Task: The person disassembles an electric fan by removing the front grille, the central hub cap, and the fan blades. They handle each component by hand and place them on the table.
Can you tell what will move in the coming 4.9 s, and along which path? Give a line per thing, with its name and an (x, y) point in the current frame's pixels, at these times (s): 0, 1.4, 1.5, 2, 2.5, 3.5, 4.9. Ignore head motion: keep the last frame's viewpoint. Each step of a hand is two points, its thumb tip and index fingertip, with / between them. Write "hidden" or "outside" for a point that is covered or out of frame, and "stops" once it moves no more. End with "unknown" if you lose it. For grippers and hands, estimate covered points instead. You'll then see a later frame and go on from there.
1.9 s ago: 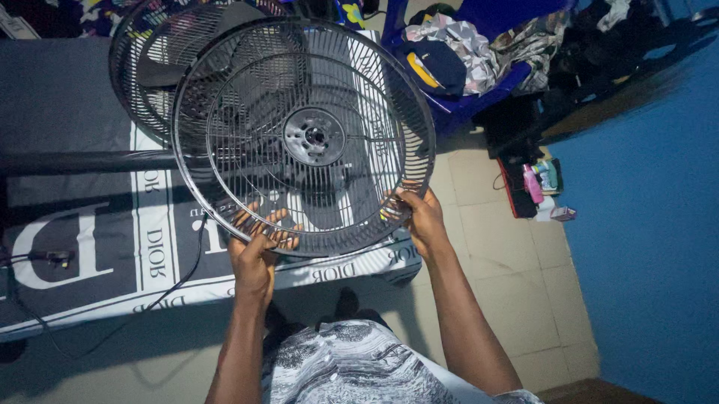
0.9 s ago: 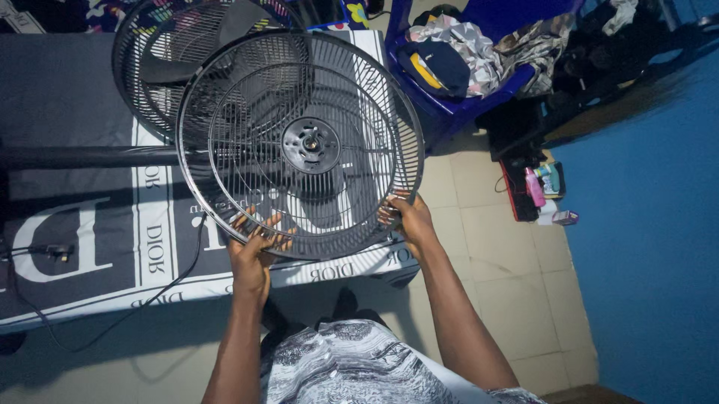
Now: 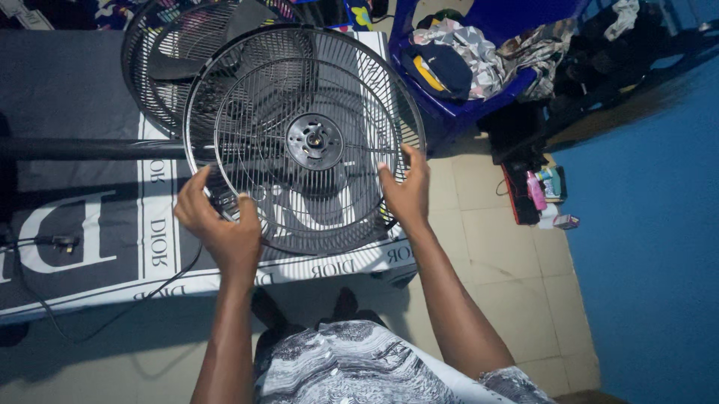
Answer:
black rear fan grille: (310, 141) (308, 164) (307, 167) (305, 176) (307, 175) stops
left hand: (241, 202)/(212, 171) (322, 207)/(285, 144) (322, 205)/(281, 148) (315, 209)/(274, 156) (316, 207)/(276, 156) (315, 209)/(275, 160) (317, 203)/(288, 166)
right hand: (382, 166)/(404, 145) (323, 198)/(343, 155) (326, 198)/(341, 157) (325, 204)/(331, 175) stops

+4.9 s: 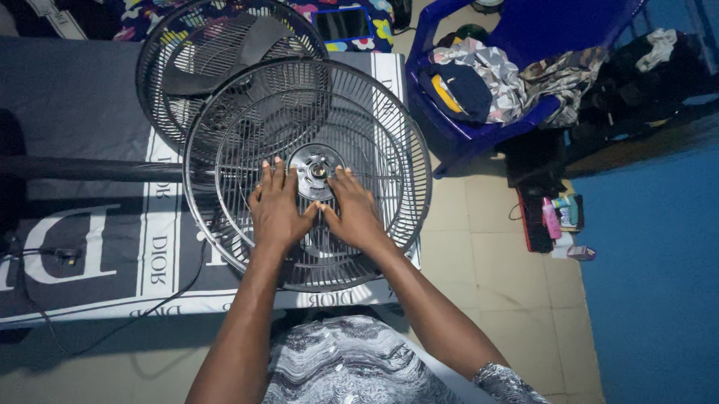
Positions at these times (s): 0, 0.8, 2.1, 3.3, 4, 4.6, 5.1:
black rear fan grille: (313, 173) (323, 154) (308, 182) (320, 170) stops
left hand: (317, 205)/(291, 167) (330, 193)/(313, 153) (320, 213)/(295, 173) (284, 205)/(264, 167) (278, 210)/(257, 177) (279, 235)/(249, 205) (251, 248)/(221, 216)
right hand: (323, 207)/(331, 177) (329, 166)/(340, 150) (325, 203)/(336, 172) (321, 199)/(338, 171) (328, 202)/(342, 176) (331, 213)/(339, 184) (308, 224)/(316, 191)

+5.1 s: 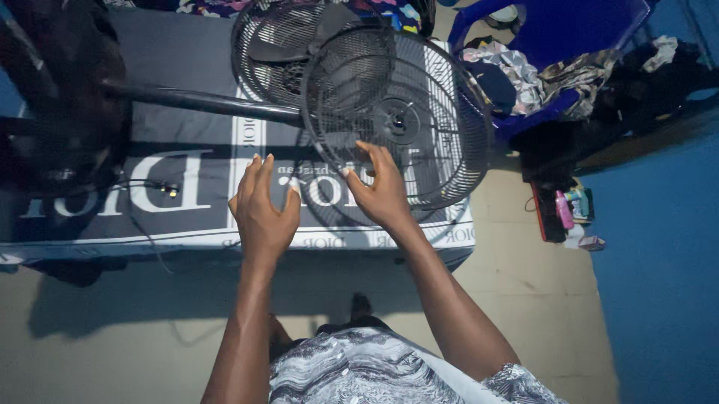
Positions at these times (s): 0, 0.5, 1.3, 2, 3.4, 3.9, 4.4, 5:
small yellow screwdriver: hidden hidden hidden hidden hidden (385, 89) (286, 77) (243, 100)
left hand: (293, 191)/(268, 157) (270, 197)/(247, 161) (291, 148)/(273, 115) (326, 134)/(324, 103) (362, 124)/(367, 99) (313, 123)/(313, 104) (237, 143)/(237, 122) (216, 152)/(212, 131)
right hand: (349, 172)/(358, 142) (318, 178)/(331, 150) (314, 143)/(326, 116) (345, 130)/(367, 110) (443, 154)/(438, 164) (370, 172)/(372, 170) (294, 166)/(300, 166) (260, 174)/(269, 168)

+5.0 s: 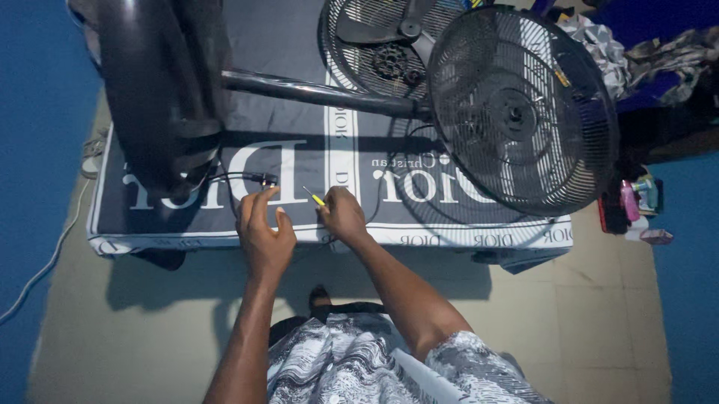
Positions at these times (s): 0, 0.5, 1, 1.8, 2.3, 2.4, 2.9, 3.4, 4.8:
small yellow screwdriver: (317, 199) (287, 215) stops
left hand: (281, 213)/(276, 190) (380, 191)/(388, 168) (447, 216)/(466, 198) (452, 235)/(467, 217) (450, 238)/(466, 222) (449, 237)/(463, 221) (400, 233)/(406, 220) (283, 228)/(280, 209) (283, 238)/(281, 216)
right hand: (320, 208)/(329, 201) (434, 222)/(440, 223) (505, 220)/(518, 211) (486, 219)/(486, 209) (497, 214)/(499, 211) (500, 211)/(504, 212) (449, 223)/(450, 219) (333, 207)/(336, 205) (321, 219)/(316, 214)

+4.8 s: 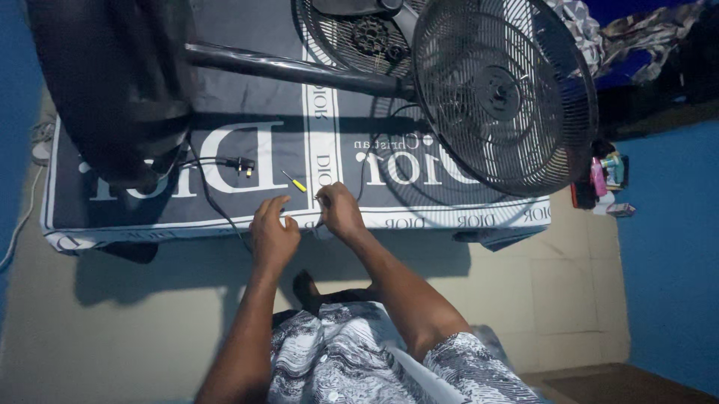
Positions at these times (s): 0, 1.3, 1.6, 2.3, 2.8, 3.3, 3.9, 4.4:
left hand: (289, 219)/(286, 197) (379, 222)/(380, 194) (410, 225)/(402, 221) (379, 212)/(377, 187) (324, 203)/(319, 178) (302, 206)/(295, 180) (306, 209)/(299, 177) (342, 140)/(334, 97)
right hand: (325, 201)/(319, 195) (466, 201)/(464, 199) (488, 195)/(498, 190) (464, 191)/(473, 192) (369, 190)/(370, 184) (328, 193)/(331, 190) (354, 195)/(351, 190) (405, 143)/(407, 120)

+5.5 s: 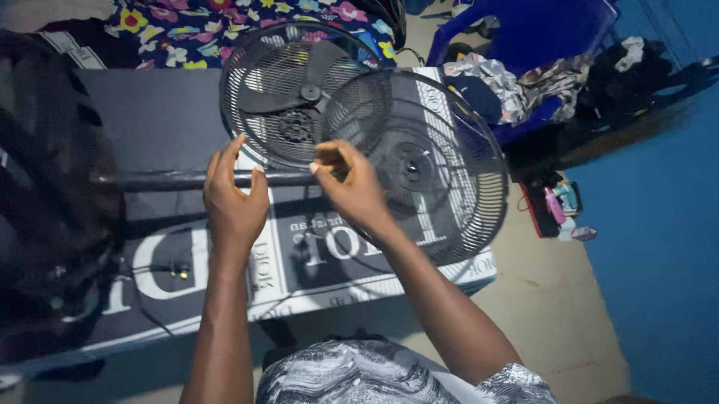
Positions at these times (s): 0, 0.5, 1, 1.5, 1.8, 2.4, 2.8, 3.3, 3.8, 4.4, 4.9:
black gear-shaped plastic lock nut: (298, 126) (298, 126) (298, 126) (303, 113) (293, 122) (239, 93) (262, 99) (300, 95) (375, 142) (371, 131) (371, 131)
left hand: (256, 170)/(243, 135) (250, 149)/(240, 119) (221, 132)/(214, 102) (214, 128)/(208, 98) (214, 128)/(209, 99) (223, 114)/(210, 101) (245, 114)/(235, 100) (283, 117)/(272, 98) (337, 122)/(329, 103) (302, 109)/(291, 89) (225, 115)/(206, 88)
right hand: (312, 168)/(316, 151) (284, 157)/(290, 145) (287, 133)/(301, 120) (296, 139)/(302, 122) (292, 136)/(297, 132) (269, 112)/(270, 116) (297, 118)/(291, 120) (325, 110)/(321, 114) (395, 152)/(394, 152) (389, 121)/(395, 119) (260, 118)/(265, 112)

